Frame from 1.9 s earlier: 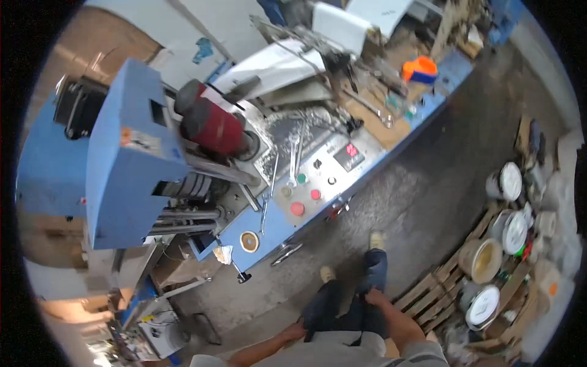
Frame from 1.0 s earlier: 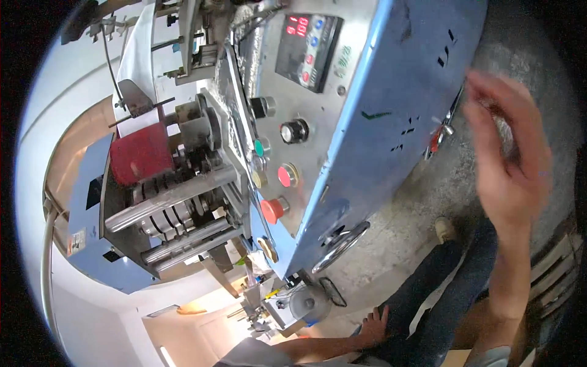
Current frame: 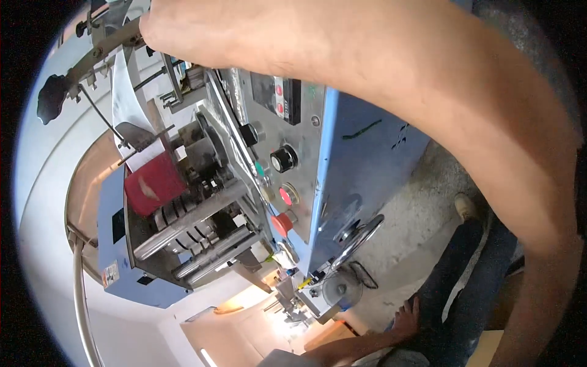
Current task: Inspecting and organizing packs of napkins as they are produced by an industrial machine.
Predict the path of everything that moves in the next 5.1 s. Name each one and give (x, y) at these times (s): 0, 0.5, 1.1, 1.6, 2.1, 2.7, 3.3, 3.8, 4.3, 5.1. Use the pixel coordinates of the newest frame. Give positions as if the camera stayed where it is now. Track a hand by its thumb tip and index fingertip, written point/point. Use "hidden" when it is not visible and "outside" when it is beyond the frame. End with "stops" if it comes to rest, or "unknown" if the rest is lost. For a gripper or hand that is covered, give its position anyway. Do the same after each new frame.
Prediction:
black lobed adjustment knob: hidden hidden hidden hidden hidden hidden (184, 30) (203, 19) (224, 9) hidden
right hand: (266, 19)/outside (250, 18)/(236, 0) (226, 29)/(215, 14) (201, 25)/(195, 17) (192, 21)/(187, 6) (209, 15)/(213, 4) (209, 20)/(224, 17) (152, 54)/(212, 2) (142, 59)/outside (176, 49)/(220, 17)

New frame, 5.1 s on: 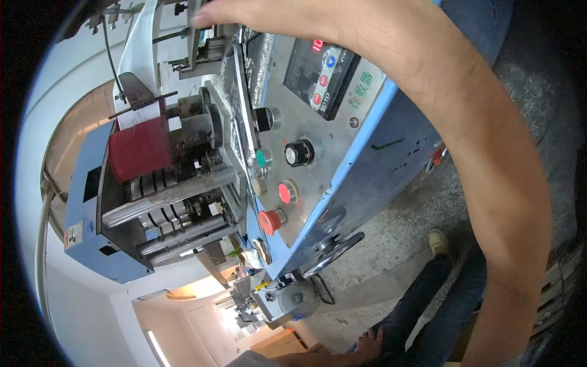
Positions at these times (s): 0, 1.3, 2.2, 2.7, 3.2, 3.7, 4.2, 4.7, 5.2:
black control dial with silver cap: (298, 152) (315, 143) (321, 135) (324, 136) (346, 127) (315, 143) stops
left hand: (375, 340)/(384, 328) (392, 344)/(391, 335) (390, 343)/(390, 337) (362, 339)/(369, 340) (397, 332)/(397, 332) (335, 338)/(345, 335) (258, 324)/(264, 325) (253, 320)/(248, 303) (234, 291)/(243, 284)
right hand: (227, 4)/outside (337, 151)/(333, 119) (337, 146)/(340, 104) (339, 142)/(343, 114) (359, 131)/(360, 101) (318, 245)/(327, 222) (271, 338)/(264, 324) (240, 297)/(249, 299) (231, 308)/(223, 293)

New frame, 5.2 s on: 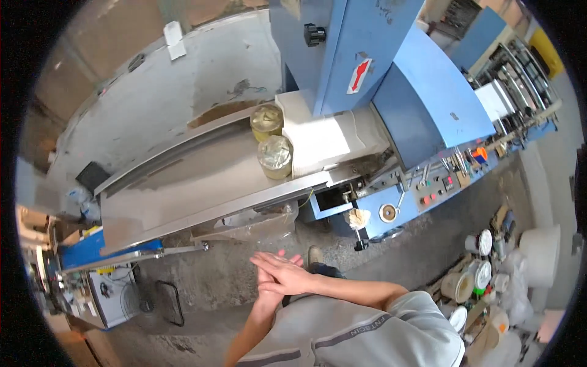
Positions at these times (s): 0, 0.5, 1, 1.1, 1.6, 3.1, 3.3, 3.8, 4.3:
left hand: (258, 259)/(279, 250) (242, 237)/(266, 234) (260, 255)/(263, 239) (248, 245)/(266, 245) (252, 247)/(269, 247) (248, 168)/(241, 153) (233, 202)/(232, 185) (206, 186)/(199, 167) (204, 182)/(198, 161)
right hand: (265, 287)/(257, 257) (273, 247)/(276, 235) (269, 258)/(258, 244) (245, 269)/(253, 243) (284, 260)/(290, 251) (328, 268)/(327, 265) (317, 290)/(316, 289) (276, 300)/(277, 299) (278, 299)/(279, 299)

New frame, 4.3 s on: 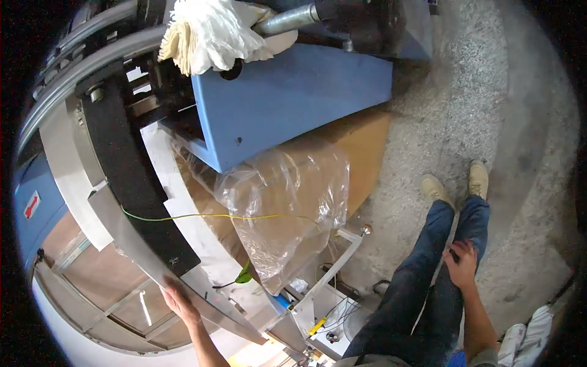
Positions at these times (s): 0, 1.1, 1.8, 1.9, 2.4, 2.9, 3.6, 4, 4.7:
cylindrical weight with silver top: (122, 239) (122, 239) (122, 239) (122, 239) (122, 239) (122, 239) (122, 239) (143, 219) (76, 284)
plain white napkin stack: hidden hidden hidden hidden hidden hidden hidden (113, 201) (102, 206)
left hand: (169, 288)/(165, 275) (179, 280)/(181, 279) (184, 285)/(179, 284) (184, 284)/(179, 282) (150, 237)/(167, 222) (135, 222)/(151, 205) (136, 225)/(155, 206) (144, 220)/(157, 204) (94, 203)/(129, 191)
right hand: (448, 255)/(455, 247) (490, 227)/(498, 231) (470, 230)/(473, 233) (466, 230)/(469, 228) (250, 270)/(274, 267) (122, 257)/(122, 238) (137, 328)/(145, 318) (158, 247)/(138, 240) (65, 317)/(49, 244)

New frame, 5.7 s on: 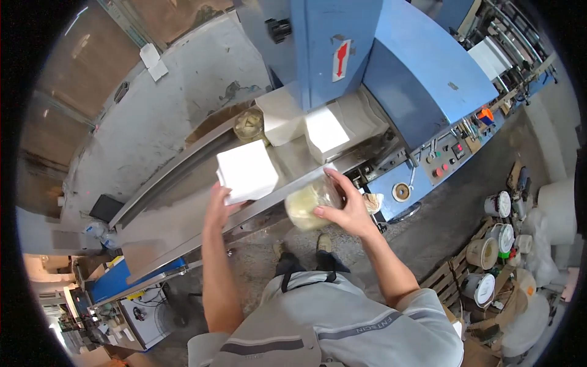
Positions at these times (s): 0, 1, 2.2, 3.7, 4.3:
cylindrical weight with silver top: (312, 202) (296, 155) stops
yellow-brown cylindrical weight: (250, 126) (245, 141) (225, 183) (284, 118) (281, 119)
plain white napkin stack: (247, 172) (152, 224) (125, 235) stops
white napkin stack with printed logo: (280, 116) (280, 116) (280, 116) (184, 157) (186, 184)
left hand: (231, 188)/(234, 178) (174, 223)/(150, 209) (239, 118)/(229, 117) (169, 172)/(172, 154) (169, 192)/(174, 160)
right hand: (319, 212)/(330, 174) (249, 145)/(241, 119) (231, 199)/(214, 172) (280, 121)/(278, 92) (218, 136)/(215, 148)

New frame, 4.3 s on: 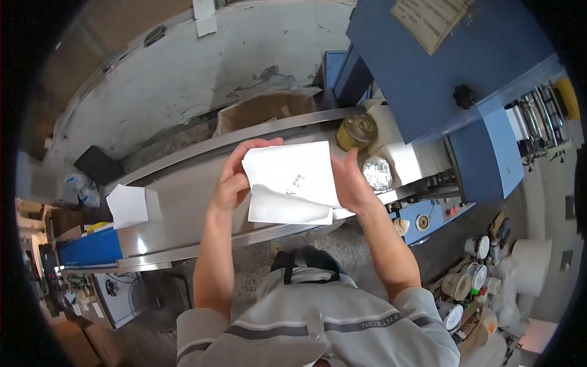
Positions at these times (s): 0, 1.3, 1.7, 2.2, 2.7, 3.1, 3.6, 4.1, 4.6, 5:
white napkin stack with printed logo: (291, 182) (349, 200) (342, 206) (279, 231) (159, 299) (107, 320) (70, 273) (78, 252) (80, 256) (75, 260)
left hand: (254, 182)/(271, 144) (304, 197)/(326, 161) (305, 201)/(307, 164) (267, 242)/(237, 201) (171, 300)/(150, 271) (123, 320)/(117, 308) (76, 278)/(83, 279) (96, 286)/(98, 286) (130, 307)/(134, 307) (130, 318)/(132, 318)
right hand: (352, 145)/(313, 146) (364, 196)/(358, 169) (349, 193)/(353, 173) (285, 215)/(298, 175) (170, 276)/(175, 235) (109, 297)/(110, 273) (75, 258)/(78, 252) (83, 242)/(89, 238) (84, 249)/(92, 241) (78, 250)/(85, 240)

